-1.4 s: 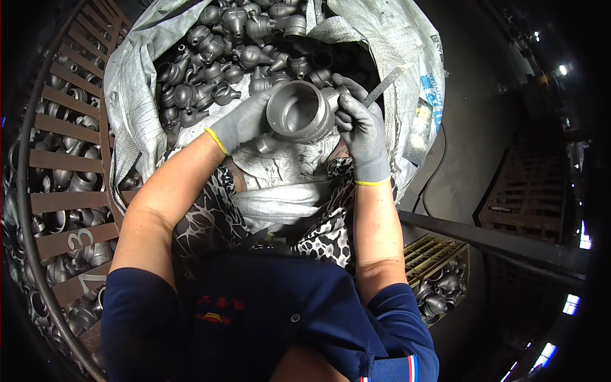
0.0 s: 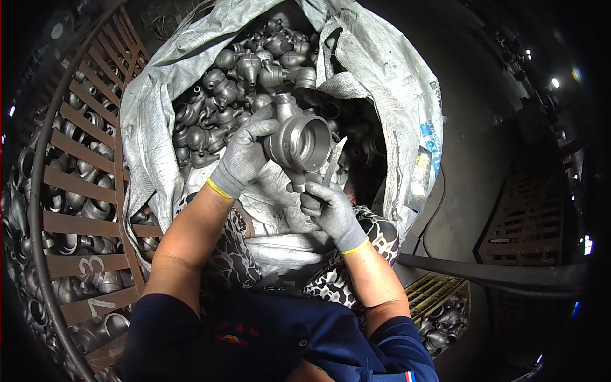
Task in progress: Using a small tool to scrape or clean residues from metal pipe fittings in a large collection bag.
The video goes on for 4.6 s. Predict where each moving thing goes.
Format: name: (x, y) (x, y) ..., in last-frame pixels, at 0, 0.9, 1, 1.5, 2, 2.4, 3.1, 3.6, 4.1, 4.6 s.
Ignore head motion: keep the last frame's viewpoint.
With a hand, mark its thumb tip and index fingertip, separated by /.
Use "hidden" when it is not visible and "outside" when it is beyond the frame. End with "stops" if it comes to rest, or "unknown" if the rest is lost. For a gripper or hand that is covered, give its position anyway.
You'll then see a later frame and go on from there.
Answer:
grey cast metal pipe fitting: (299, 141) (296, 133) (295, 131) (296, 131) (306, 133) (305, 139) (307, 144) (310, 140) (305, 151) (304, 157)
flat metal scraper blade: (333, 162) (363, 162) (364, 164) (367, 166) (368, 157) (364, 158) (359, 164) (364, 164) (371, 173) (371, 173)
left hand: (273, 124)/(291, 102) (259, 117)/(274, 105) (258, 122)/(273, 109) (256, 124)/(274, 95) (270, 124)/(282, 99) (270, 123)/(280, 101) (279, 126)/(288, 101) (278, 130)/(289, 98) (274, 134)/(288, 103) (275, 146)/(292, 139)
right hand: (310, 184)/(294, 181) (332, 169)/(316, 173) (332, 170)/(319, 168) (323, 181)/(330, 156) (346, 165)/(329, 162) (349, 163)/(329, 180) (341, 170)/(332, 177) (341, 173)/(329, 165) (332, 185)/(335, 164) (331, 187)/(339, 164)

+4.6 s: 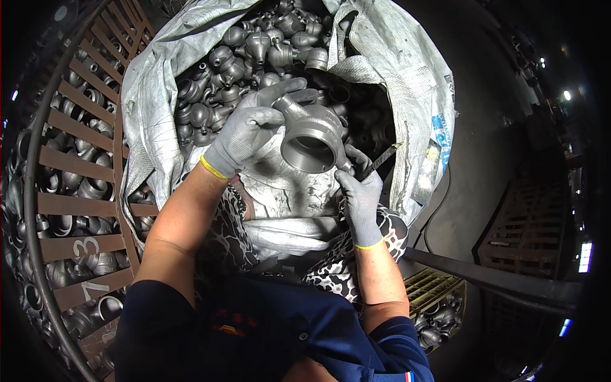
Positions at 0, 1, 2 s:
grey cast metal pipe fitting: (311, 139) (302, 148) (318, 170)
flat metal scraper blade: (380, 161) (365, 150) (400, 139)
left hand: (281, 126)/(300, 120) (284, 99)/(307, 84) (320, 128)/(333, 112)
right hand: (338, 173)/(347, 149) (334, 169)/(329, 152) (355, 136)/(345, 123)

